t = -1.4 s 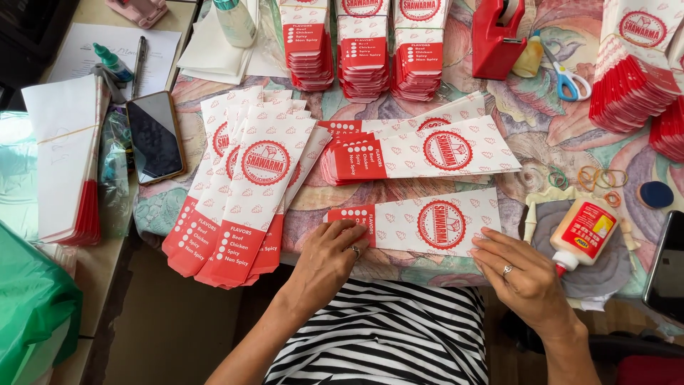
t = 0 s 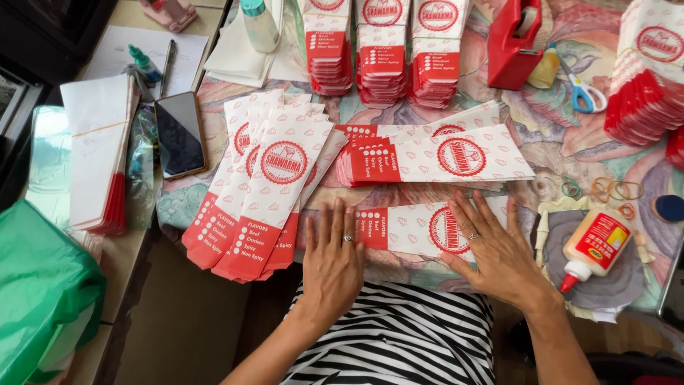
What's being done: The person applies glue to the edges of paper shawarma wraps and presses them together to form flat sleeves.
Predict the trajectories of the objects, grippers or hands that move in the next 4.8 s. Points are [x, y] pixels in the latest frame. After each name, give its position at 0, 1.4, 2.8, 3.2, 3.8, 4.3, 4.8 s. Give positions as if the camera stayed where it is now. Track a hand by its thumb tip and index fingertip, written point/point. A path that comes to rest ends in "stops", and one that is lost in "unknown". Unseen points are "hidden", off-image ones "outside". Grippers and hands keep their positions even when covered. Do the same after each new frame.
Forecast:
white glue bottle with red cap: [596, 246] [596, 246] [567, 262] [585, 263] [409, 244] [606, 246] [602, 249]
red and white paper shawarma wrap: [424, 228] [429, 149] stops
red and white paper shawarma wrap: [273, 190] [267, 183] [435, 224] [435, 223] [435, 218] [432, 225] [422, 230]
left hand: [363, 243]/[351, 206] [248, 205]/[243, 196] [397, 220]/[383, 224] [397, 218]/[386, 217] [396, 212]/[392, 215] [383, 240]/[396, 246] [391, 249]/[387, 242]
right hand: [443, 260]/[451, 201] [460, 266]/[463, 237] [563, 269]/[590, 261] [583, 269]/[612, 266] [408, 256]/[422, 243] [614, 229]/[649, 232] [487, 264]/[484, 258]

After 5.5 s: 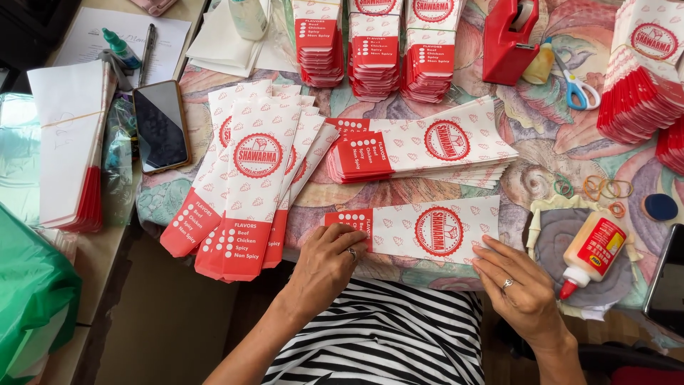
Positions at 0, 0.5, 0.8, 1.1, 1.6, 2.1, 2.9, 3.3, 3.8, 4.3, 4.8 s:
red and white paper shawarma wrap: [414, 230] [414, 231] [414, 230] [413, 230] [414, 231] [414, 230] [412, 232] [410, 230] [411, 233] [428, 145] [420, 145]
red and white paper shawarma wrap: [252, 185] [252, 185] [252, 185] [252, 185] [252, 185] [252, 185] [252, 185] [252, 185] [252, 185] [343, 228] [428, 218]
left hand: [364, 250]/[365, 245] [346, 263]/[376, 247] [349, 263]/[376, 249] [356, 252]/[356, 242] [356, 253]/[357, 243] [361, 255]/[357, 249] [338, 237]/[336, 215] [351, 243]/[335, 208] [392, 270]/[403, 244] [320, 217]/[314, 212] [329, 207]/[346, 190]
right hand: [477, 264]/[473, 261] [471, 268]/[473, 261] [456, 258]/[477, 261] [457, 259]/[475, 252] [461, 258]/[471, 244] [439, 259]/[447, 204] [442, 269]/[457, 202] [427, 286]/[455, 217] [505, 256]/[517, 223] [444, 178]/[442, 157] [578, 239]/[596, 233]

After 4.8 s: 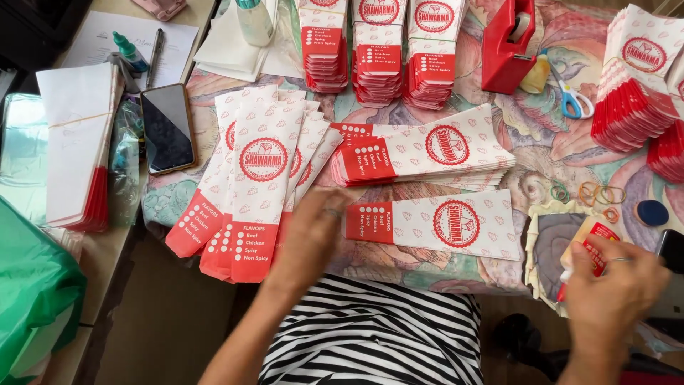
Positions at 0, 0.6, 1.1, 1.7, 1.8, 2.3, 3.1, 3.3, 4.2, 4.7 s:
white glue bottle with red cap: [591, 246] [613, 263] [503, 256] [590, 273] [582, 271] [431, 248] [573, 253] [577, 259] stops
left hand: [333, 211]/[350, 194] [399, 238]/[390, 233] [396, 219]/[370, 230] [394, 216]/[371, 223] [393, 215]/[370, 223] [393, 212]/[373, 216] [393, 247]/[386, 240] [381, 240]/[379, 236] [372, 239]/[373, 232] [391, 263]/[397, 242]
right hand: [575, 244]/[592, 238] [619, 270]/[622, 255] [498, 263]/[521, 251] [589, 275]/[618, 271] [581, 276]/[609, 265] [433, 258]/[447, 248] [571, 244]/[592, 227] [501, 262]/[496, 255] [479, 263]/[479, 261] [467, 247]/[473, 243]

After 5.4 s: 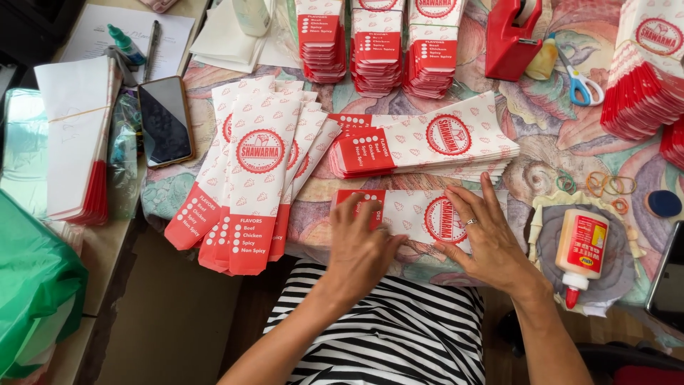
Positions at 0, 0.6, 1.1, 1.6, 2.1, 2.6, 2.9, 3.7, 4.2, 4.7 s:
white glue bottle with red cap: [581, 249] [581, 249] [581, 249] [581, 249] [581, 249] [577, 250] [602, 250] [505, 251] [591, 268] [450, 247]
red and white paper shawarma wrap: [421, 217] [418, 217] [419, 217] [419, 222] [449, 172] [421, 142] stops
red and white paper shawarma wrap: [254, 181] [254, 181] [254, 181] [254, 181] [352, 219] [426, 221] [427, 221] [430, 219] stops
left hand: [406, 235]/[387, 238] [354, 215]/[343, 190] [345, 226]/[340, 190] [342, 241]/[361, 198] [323, 222]/[322, 222] [312, 199]/[324, 185] [401, 244]/[401, 225] [391, 209]/[382, 211] [391, 209]/[384, 210] [389, 199]/[381, 205]
right hand: [434, 245]/[445, 191] [439, 249]/[455, 187] [387, 298]/[406, 222] [493, 241]/[500, 208] [467, 189]/[464, 181] [573, 247]/[612, 237] [602, 250]/[618, 248] [500, 259]/[526, 246] [586, 271]/[616, 279] [450, 253]/[470, 246]

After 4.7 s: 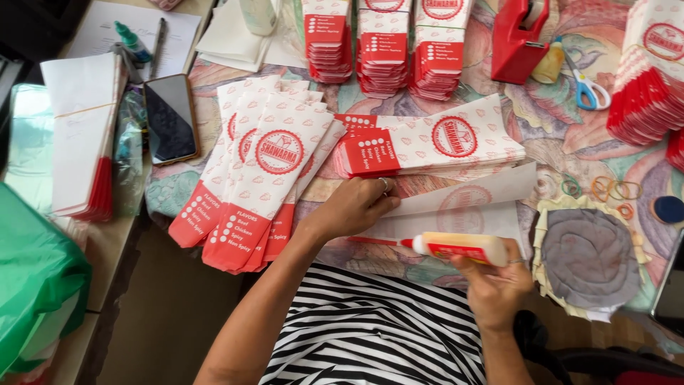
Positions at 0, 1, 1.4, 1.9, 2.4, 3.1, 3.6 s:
white glue bottle with red cap: [458, 248] [590, 242] stops
red and white paper shawarma wrap: [438, 215] [425, 224] stops
left hand: [397, 200]/[389, 205] [386, 246]/[382, 234] [369, 243]/[369, 231] [367, 242]/[370, 233] [366, 241]/[371, 233] [362, 254]/[375, 237] [387, 239]/[374, 238]
right hand: [457, 254]/[477, 247] [546, 240]/[540, 241] [478, 261]/[472, 255] [480, 258]/[475, 256] [477, 258]/[475, 255] [438, 252]/[455, 252] [438, 253]/[454, 199]

